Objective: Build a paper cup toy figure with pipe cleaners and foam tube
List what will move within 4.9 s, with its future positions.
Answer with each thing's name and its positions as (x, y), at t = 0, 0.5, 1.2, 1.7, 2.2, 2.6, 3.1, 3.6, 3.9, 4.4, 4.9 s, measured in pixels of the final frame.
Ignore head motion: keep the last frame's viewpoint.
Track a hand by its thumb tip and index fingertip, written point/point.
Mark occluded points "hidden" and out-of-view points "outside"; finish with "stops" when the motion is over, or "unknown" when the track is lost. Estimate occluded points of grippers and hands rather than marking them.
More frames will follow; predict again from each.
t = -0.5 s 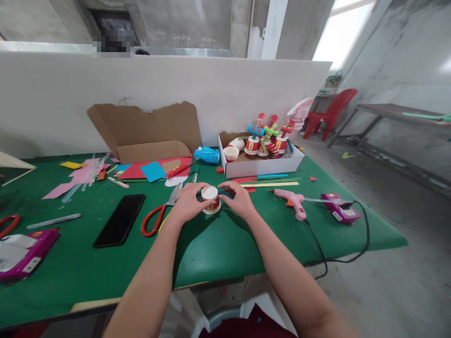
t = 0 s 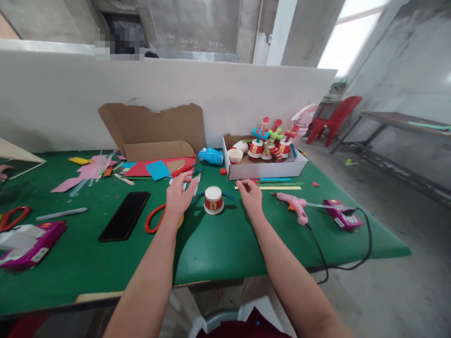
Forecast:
left hand: (196, 177)/(194, 173) (188, 176)/(193, 177) (195, 179)/(197, 182) (204, 182)/(207, 184) (214, 190)/(216, 194) (213, 188)/(213, 193) (200, 223)/(198, 229) (211, 302)/(201, 305) (201, 187)/(198, 198) (172, 161)/(169, 171) (172, 174)/(178, 167)
right hand: (239, 180)/(237, 186) (249, 177)/(245, 186) (244, 179)/(240, 186) (242, 180)/(240, 190) (241, 181)/(239, 190) (241, 181)/(241, 191) (240, 180)/(239, 190) stops

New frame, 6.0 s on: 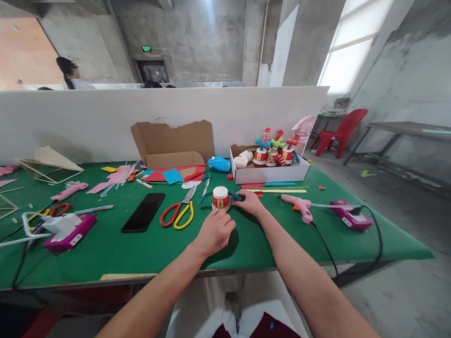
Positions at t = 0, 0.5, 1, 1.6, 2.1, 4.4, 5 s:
left hand: (229, 224)/(230, 229) (228, 224)/(229, 230) (228, 224)/(228, 230) (228, 225)/(228, 230) (227, 225)/(228, 230) (193, 155)/(195, 171) (204, 171)/(204, 171)
right hand: (232, 203)/(232, 199) (233, 200)/(234, 202) (233, 203)/(231, 198) (233, 201)/(233, 202) (239, 202)/(237, 202) (246, 166)/(241, 174) (231, 180)/(229, 178)

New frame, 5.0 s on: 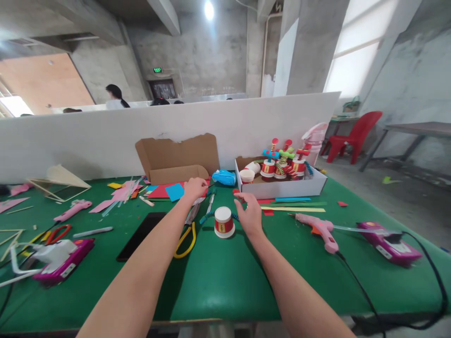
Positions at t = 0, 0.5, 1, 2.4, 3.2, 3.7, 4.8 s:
teal pipe cleaner coil: hidden hidden (223, 199) (225, 200) (250, 201) (244, 212) (245, 206)
teal pipe cleaner coil: hidden hidden hidden hidden (213, 178) (225, 193) (225, 199)
left hand: (207, 187)/(208, 187) (207, 189)/(211, 186) (223, 201)/(223, 187) (222, 203)/(219, 196) (216, 186)/(217, 179) (227, 195)/(224, 190) (226, 200)/(223, 194)
right hand: (236, 199)/(233, 197) (239, 198)/(233, 198) (229, 199)/(227, 197) (228, 204)/(230, 198) (250, 191)/(247, 195) (238, 194)/(233, 200) (229, 204)/(229, 197)

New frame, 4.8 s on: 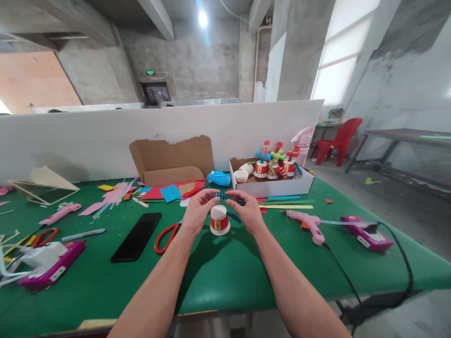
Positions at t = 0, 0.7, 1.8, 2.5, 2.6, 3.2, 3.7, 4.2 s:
teal pipe cleaner coil: (240, 202) hidden hidden hidden hidden (247, 220) stops
teal pipe cleaner coil: (221, 196) (214, 194) (214, 197) (220, 200) (220, 200) (212, 196) (207, 197) (209, 198)
pink hot glue gun: (309, 223) (309, 223) (309, 223) (309, 223) (309, 223) (309, 223) (307, 221) (283, 207)
left hand: (222, 197)/(219, 192) (214, 192)/(212, 190) (218, 200)/(219, 195) (222, 202)/(222, 199) (223, 203)/(223, 200) (212, 195)/(211, 192) (209, 195)/(209, 192) (208, 196)/(208, 192)
right hand: (225, 201)/(224, 195) (240, 195)/(237, 197) (228, 196)/(230, 199) (222, 203)/(222, 198) (222, 204)/(221, 197) (242, 206)/(242, 203) (308, 231)/(312, 232) (282, 206)/(283, 216)

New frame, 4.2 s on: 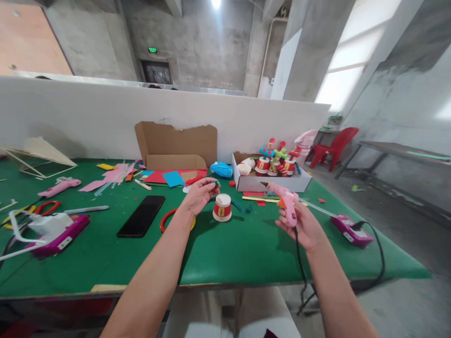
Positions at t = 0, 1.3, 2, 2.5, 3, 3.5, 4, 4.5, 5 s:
pink hot glue gun: (285, 200) (246, 192) (246, 192) (246, 192) (246, 192) (247, 191) (251, 191) (263, 196) (290, 207)
right hand: (285, 200)/(284, 208) (244, 199)/(242, 205) (243, 199)/(241, 203) (244, 199)/(241, 202) (244, 198)/(242, 203) (244, 198)/(242, 202) (248, 194)/(246, 199) (255, 202)/(258, 202) (284, 210)/(286, 218)

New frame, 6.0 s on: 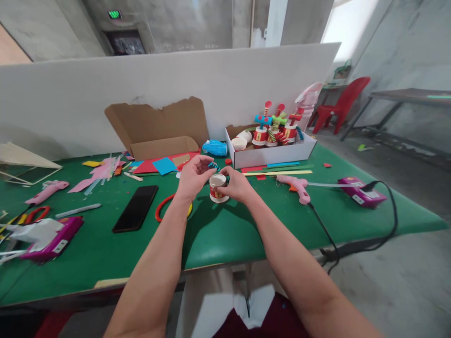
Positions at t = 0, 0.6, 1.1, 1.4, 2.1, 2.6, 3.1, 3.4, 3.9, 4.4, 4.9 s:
teal pipe cleaner coil: (213, 166) (216, 175) (216, 174) (216, 175) (216, 174) stops
left hand: (218, 170)/(214, 160) (216, 179)/(221, 167) (216, 179)/(220, 167) (216, 179)/(221, 168) (217, 179)/(220, 168) (207, 167)/(208, 158) (214, 174)/(214, 167) (210, 170)/(212, 166) (219, 173)/(222, 167) stops
right hand: (215, 189)/(219, 176) (213, 188)/(218, 169) (213, 187)/(216, 165) (213, 187)/(216, 165) (214, 187)/(217, 165) (220, 173)/(220, 164) (224, 173)/(223, 173) (221, 174)/(221, 174) (219, 181)/(218, 172) (215, 182)/(218, 174) (214, 182)/(219, 174)

